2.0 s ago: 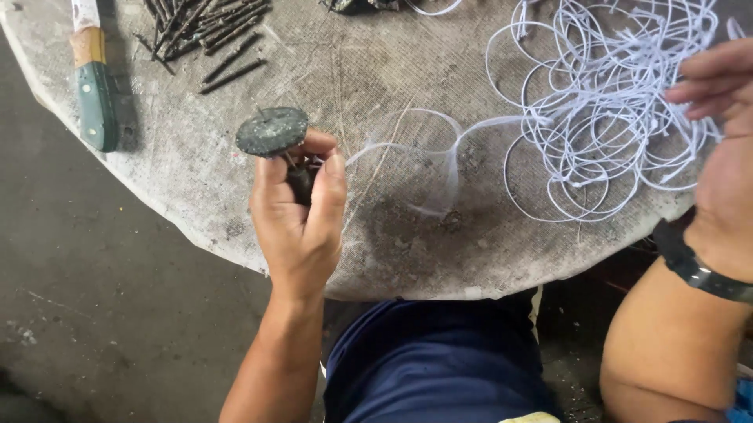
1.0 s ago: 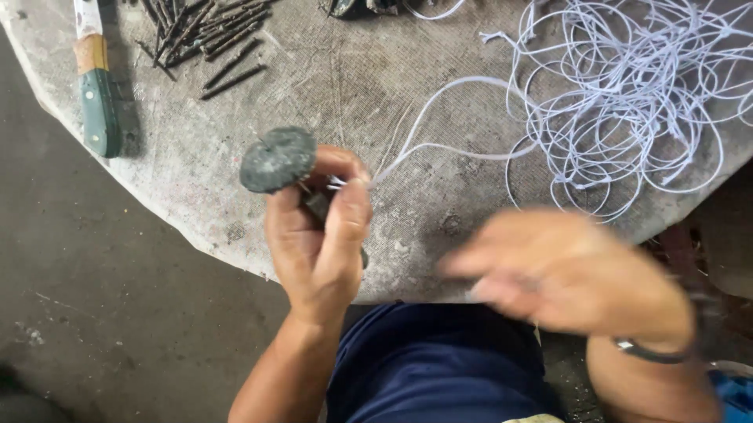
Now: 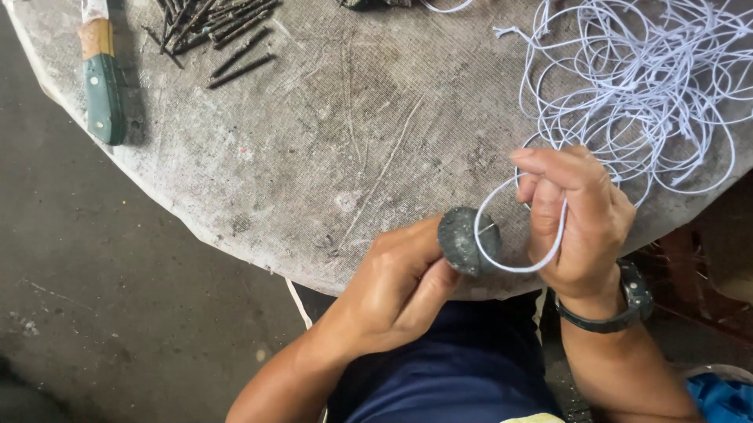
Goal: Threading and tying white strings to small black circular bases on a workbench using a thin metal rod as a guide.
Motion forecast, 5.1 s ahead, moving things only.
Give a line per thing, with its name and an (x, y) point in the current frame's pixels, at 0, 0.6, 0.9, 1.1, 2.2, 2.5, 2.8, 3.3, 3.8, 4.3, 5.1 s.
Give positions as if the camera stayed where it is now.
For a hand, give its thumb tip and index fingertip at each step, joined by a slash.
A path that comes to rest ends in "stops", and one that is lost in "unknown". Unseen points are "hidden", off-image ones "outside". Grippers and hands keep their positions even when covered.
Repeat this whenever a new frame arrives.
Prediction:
thin metal hook tool with dark handle: hidden hidden hidden hidden hidden hidden (487, 256) hidden hidden hidden (319, 189)
black circular base: (469, 241) (449, 240) (436, 217) (441, 210) (500, 255) (500, 253) (513, 237) (496, 234) (487, 236) (478, 239) (485, 200)
white string loop: (512, 229) (524, 220) (506, 218) (502, 217) (536, 264) (540, 265) (507, 265) (474, 247) (480, 257) (474, 259) (484, 240)
left hand: (456, 256)/(456, 273) (439, 256)/(468, 277) (433, 230)/(444, 253) (435, 224)/(438, 250) (493, 264)/(477, 283) (486, 262)/(485, 279) (477, 264)/(486, 271) (462, 253)/(452, 252) (149, 86)/(151, 90) (141, 57)/(138, 59) (353, 181)/(358, 173)
right hand: (549, 177)/(523, 159) (569, 218)/(550, 179) (553, 228)/(527, 200) (542, 237)/(526, 209) (493, 297)/(486, 218) (487, 292)/(480, 222) (512, 268)/(478, 214) (505, 248)/(493, 213) (497, 243)/(480, 221) (485, 247)/(467, 222) (491, 215)/(484, 166)

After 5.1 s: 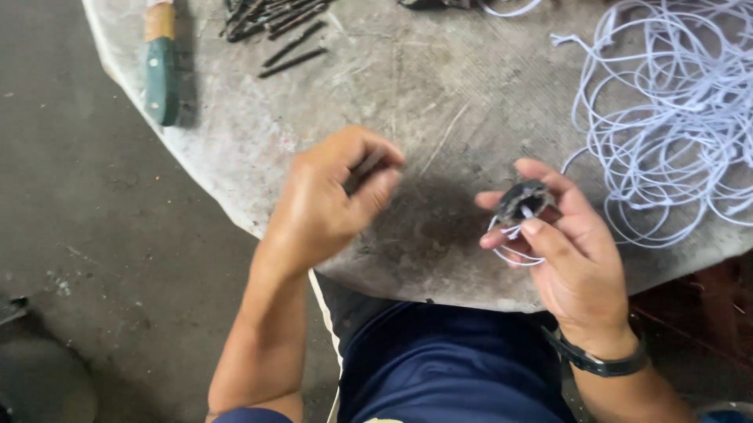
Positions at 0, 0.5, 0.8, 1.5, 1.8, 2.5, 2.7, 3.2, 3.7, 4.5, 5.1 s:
thin metal hook tool with dark handle: (356, 179) (447, 229) (452, 229) (453, 230) (453, 230) (460, 229) (467, 233) (435, 228) (399, 243) outside (383, 130)
black circular base: (521, 204) (513, 196) (510, 194) (503, 204) (515, 202) (520, 218) (519, 219) (499, 234) (434, 180) outside outside
white string loop: (515, 244) (510, 252) (500, 250) (491, 253) (499, 255) (492, 250) (521, 233) (516, 217) (511, 200) (428, 81) outside
short dark stick: (367, 168) (500, 220) (492, 213) (488, 212) (496, 214) (494, 215) (496, 221) (500, 236) (433, 188) hidden hidden
left hand: (391, 173)/(397, 166) (468, 232)/(476, 216) (473, 221)/(475, 213) (485, 222)/(478, 205) (486, 224)/(478, 214) (496, 243)/(483, 212) (507, 239)/(492, 214) (477, 233)/(468, 237) (404, 186)/(410, 202) outside (401, 119)/(390, 108)
right hand: (526, 220)/(522, 170) (527, 217)/(527, 163) (527, 223)/(519, 187) (499, 232)/(521, 182) (510, 234)/(538, 183) (538, 223)/(544, 200) (536, 230)/(542, 205) (491, 271)/(478, 251) (566, 222)/(553, 212) (512, 265)/(505, 223) outside

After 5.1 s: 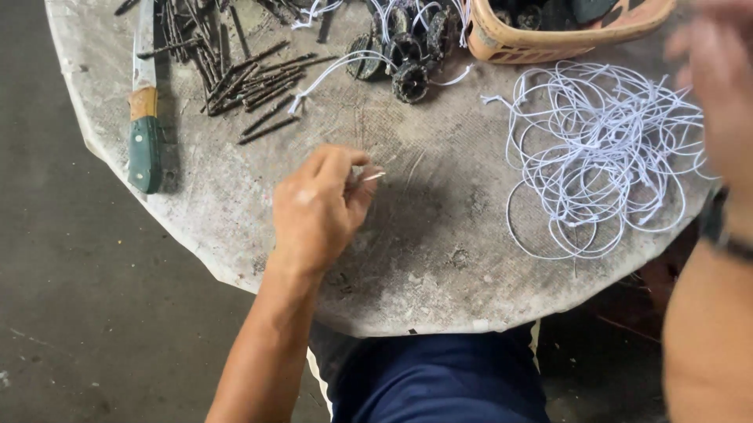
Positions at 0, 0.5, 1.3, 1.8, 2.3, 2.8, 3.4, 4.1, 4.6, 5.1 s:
thin metal hook tool with dark handle: (359, 181) (374, 175) (375, 181) (474, 239) (472, 233) (467, 233) (418, 238) (421, 240) (461, 252) (648, 179)
black circular base: hidden hidden (551, 154) (495, 227) (494, 223) (485, 225) (447, 217) (451, 221) (492, 244) (692, 164)
white string loop: hidden hidden hidden hidden hidden hidden hidden (700, 85) (662, 173) (631, 246)
left hand: (374, 171)/(363, 163) (375, 168)/(359, 165) (414, 194)/(376, 152) (463, 244)/(469, 236) (457, 240)/(462, 238) (455, 244)/(456, 242) (432, 231)/(438, 235) (432, 236)/(432, 238) (471, 254)/(473, 251) (637, 197)/(650, 177)

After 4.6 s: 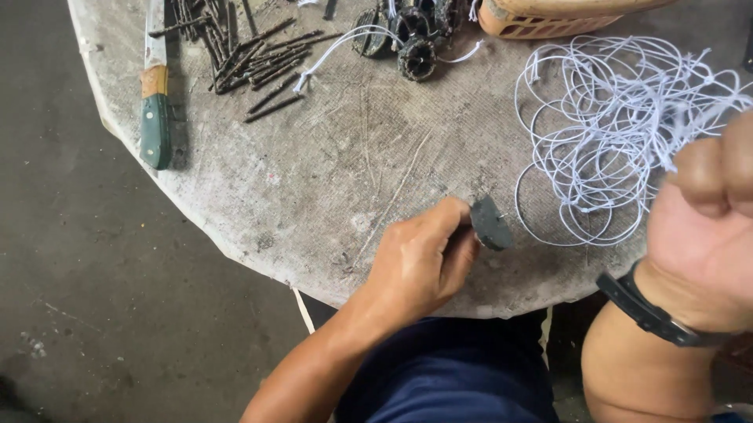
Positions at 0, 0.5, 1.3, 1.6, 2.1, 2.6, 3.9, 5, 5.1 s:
thin metal hook tool with dark handle: (459, 231) (659, 153) (511, 211) (472, 219) (431, 216) (444, 223) hidden (382, 204) (418, 215)
black circular base: (491, 223) (708, 135) (543, 211) (512, 212) (465, 202) (478, 210) (429, 228) (449, 186) (447, 186)
white string loop: (683, 140) (642, 230) (602, 217) (548, 226) (543, 202) (527, 228) (471, 253) (514, 220) (515, 222)
left hand: (469, 233)/(471, 230) (647, 172)/(661, 150) (518, 224)/(526, 215) (498, 222)/(497, 233) (459, 210)/(472, 222) (469, 221)/(470, 229) (182, 93)/(182, 97) (387, 207)/(381, 200) (409, 219)/(403, 215)

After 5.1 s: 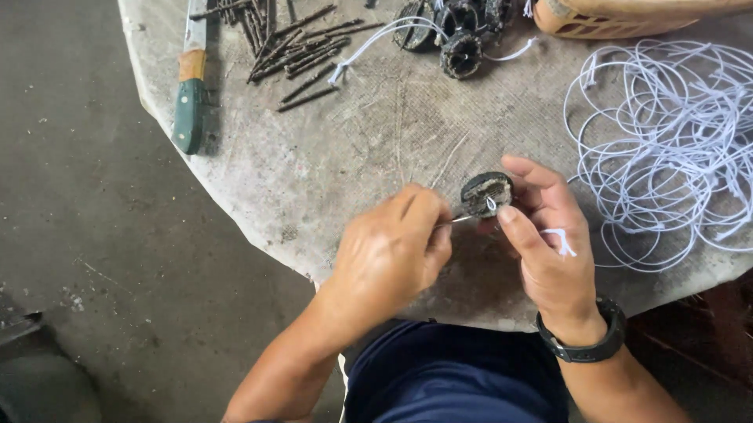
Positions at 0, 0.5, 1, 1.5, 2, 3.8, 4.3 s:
thin metal hook tool with dark handle: (452, 221) (457, 234) (455, 228) (468, 234) (458, 240) (361, 180) (345, 199)
black circular base: (486, 194) (489, 196) (485, 198) (496, 205) (499, 228) (423, 53) (423, 53)
white string loop: (555, 237) (563, 236) (556, 241) (555, 243) (575, 287) (441, 80) (441, 80)
short dark stick: hidden (481, 211) (488, 204) (494, 214) (500, 236) hidden hidden
left hand: (442, 224)/(436, 220) (451, 228)/(453, 222) (459, 227)/(468, 210) (473, 229)/(481, 213) (488, 240)/(485, 239) (384, 165)/(382, 138) (400, 179)/(390, 174)
right hand: (505, 209)/(505, 165) (509, 210)/(508, 168) (502, 213)/(500, 174) (513, 210)/(517, 185) (534, 238)/(528, 205) outside unknown

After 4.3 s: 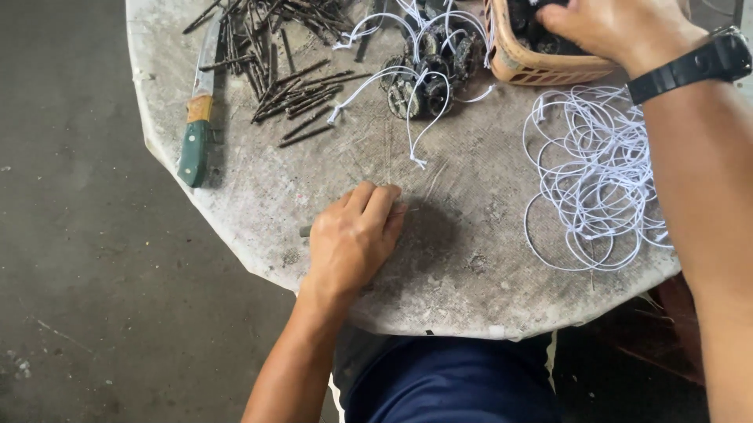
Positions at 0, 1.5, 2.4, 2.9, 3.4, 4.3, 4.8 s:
thin metal hook tool with dark handle: (353, 221) (481, 217) (451, 244) hidden hidden (457, 265) (458, 266)
black circular base: hidden (504, 206) (475, 226) (484, 221) (489, 223) (494, 256) (493, 259)
white string loop: hidden hidden hidden hidden hidden (515, 264) (583, 280)
left hand: (401, 201)/(392, 197) (471, 223)/(473, 219) (456, 234)/(456, 234) (466, 228)/(463, 233) (472, 228)/(471, 232) (487, 262)/(481, 257) (481, 260)/(475, 265)

